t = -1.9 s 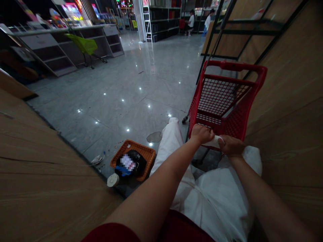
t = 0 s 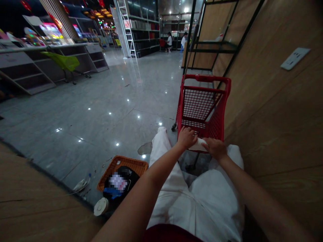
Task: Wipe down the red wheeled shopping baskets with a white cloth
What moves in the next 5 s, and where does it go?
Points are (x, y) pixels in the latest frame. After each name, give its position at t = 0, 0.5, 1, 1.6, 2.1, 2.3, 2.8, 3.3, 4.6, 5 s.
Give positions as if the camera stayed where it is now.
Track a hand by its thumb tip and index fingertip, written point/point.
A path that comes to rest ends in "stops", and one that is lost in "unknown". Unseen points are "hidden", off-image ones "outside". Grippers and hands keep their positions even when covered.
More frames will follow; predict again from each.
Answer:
white cloth: (200, 145) (193, 142) (196, 139) (200, 139) (207, 142) (197, 140) (203, 138) (205, 137) (207, 139) (197, 138)
left hand: (198, 136)/(195, 134) (194, 134)/(194, 131) (192, 138)/(193, 135) (195, 140)/(197, 132) (196, 142)/(197, 136) (195, 140)/(196, 139) (193, 137)/(192, 135) (193, 135)/(191, 134) (194, 139)/(192, 136) (192, 137)/(192, 135)
right hand: (202, 143)/(203, 140) (191, 142)/(193, 135) (198, 142)/(197, 133) (202, 143)/(201, 134) (211, 144)/(207, 137) (198, 142)/(198, 134) (203, 139)/(202, 132) (207, 138)/(207, 132) (209, 140)/(207, 135) (199, 138)/(197, 133)

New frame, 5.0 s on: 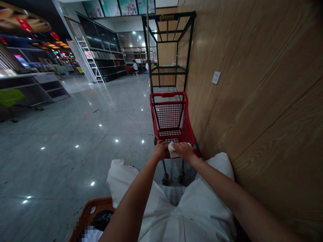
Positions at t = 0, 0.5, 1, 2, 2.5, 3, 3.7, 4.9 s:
white cloth: (173, 150) (171, 149) (178, 148) (174, 151) (175, 150) (177, 149) (170, 147) (177, 135)
left hand: (169, 150)/(169, 149) (169, 154)/(166, 149) (167, 152)/(164, 149) (171, 152)/(170, 151) (171, 154)/(168, 151) (156, 151)/(156, 148) (162, 151)/(163, 145) (153, 142)/(153, 143)
right hand: (174, 150)/(172, 145) (172, 152)/(168, 145) (178, 149)/(174, 144) (177, 151)/(173, 147) (176, 152)/(172, 146) (179, 148)/(175, 148) (172, 144)/(167, 145) (175, 137)/(174, 131)

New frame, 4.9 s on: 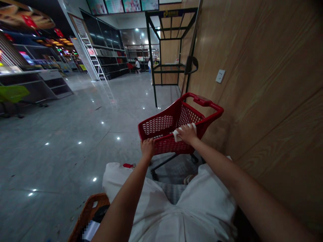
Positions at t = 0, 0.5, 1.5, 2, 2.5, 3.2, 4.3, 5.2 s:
red wheeled shopping basket: (177, 128) (183, 128) (181, 130) (185, 129) (185, 130) (185, 130) (184, 130) (175, 128)
white cloth: (179, 134) (177, 138) (197, 132) (164, 141) (188, 136) (196, 134) (169, 140) (210, 122)
left hand: (155, 140)/(154, 141) (157, 141)/(154, 143) (157, 141)/(154, 143) (155, 143)/(154, 143) (158, 142)/(156, 142) (158, 142)/(157, 142) (157, 142)/(156, 142) (144, 135)/(145, 131)
right hand: (177, 135)/(176, 130) (180, 136)/(178, 133) (196, 132)/(195, 128) (164, 143)/(159, 138) (187, 139)/(187, 132) (197, 134)/(197, 127) (168, 146)/(166, 135) (213, 124)/(211, 118)

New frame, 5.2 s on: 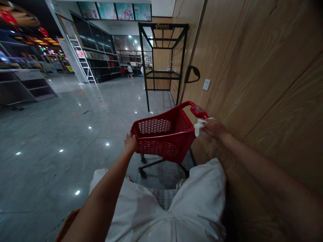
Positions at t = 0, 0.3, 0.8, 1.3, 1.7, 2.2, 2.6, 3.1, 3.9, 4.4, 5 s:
red wheeled shopping basket: (167, 133) (166, 133) (157, 132) (152, 134) (150, 133) (152, 131) (157, 131) (158, 131) (160, 130) stops
white cloth: (199, 126) (190, 131) (175, 132) (168, 123) (171, 118) (161, 123) (168, 120) (175, 117) (178, 117) stops
left hand: (136, 140)/(137, 137) (177, 132)/(177, 129) (159, 127)/(162, 135) (156, 130)/(156, 135) (176, 134)/(168, 135) (164, 133)/(157, 133) (161, 135)/(151, 134) (160, 131)/(153, 134) (158, 129)/(156, 133) stops
right hand: (202, 128)/(200, 123) (183, 132)/(185, 129) (177, 136)/(172, 132) (168, 127)/(164, 125) (173, 118)/(168, 115) (162, 128)/(159, 122) unknown

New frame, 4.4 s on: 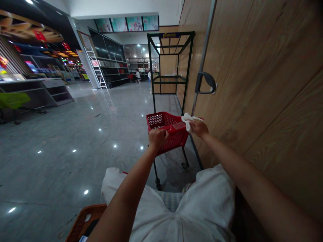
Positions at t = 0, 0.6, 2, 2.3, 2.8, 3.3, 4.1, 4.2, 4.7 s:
white cloth: (187, 121) (185, 120) (188, 120) (172, 125) (178, 121) (191, 121) (179, 135) (179, 135) (173, 134)
left hand: (167, 132)/(164, 134) (165, 130)/(163, 134) (164, 130)/(163, 134) (168, 130)/(166, 132) (166, 130)/(164, 133) (165, 129)/(163, 132) (176, 123)/(174, 118) (176, 128)/(171, 124) (170, 132)/(168, 135)
right hand: (189, 122)/(186, 120) (187, 123)/(183, 120) (189, 120)/(186, 120) (169, 129)/(165, 125) (178, 125)/(174, 122) (193, 121)/(190, 120) (179, 137)/(173, 134) (182, 138)/(177, 134) (173, 131)/(170, 127)

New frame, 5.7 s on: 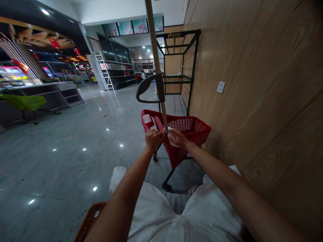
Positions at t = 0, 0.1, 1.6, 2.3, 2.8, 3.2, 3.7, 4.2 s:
white cloth: (172, 137) (173, 137) (176, 138) (168, 137) (177, 139) (183, 140) (166, 143) (165, 142)
left hand: (163, 132)/(161, 137) (163, 132)/(160, 138) (160, 131)/(157, 136) (158, 131)/(155, 137) (176, 137)/(176, 131) (169, 138)/(166, 139) (160, 137)/(159, 138) (162, 135)/(161, 137)
right hand: (169, 137)/(166, 131) (171, 138)/(168, 133) (173, 134)/(172, 134) (168, 138)/(167, 129) (168, 141)/(165, 134) (183, 140)/(183, 137) (166, 142)/(166, 140) (163, 139)/(162, 136)

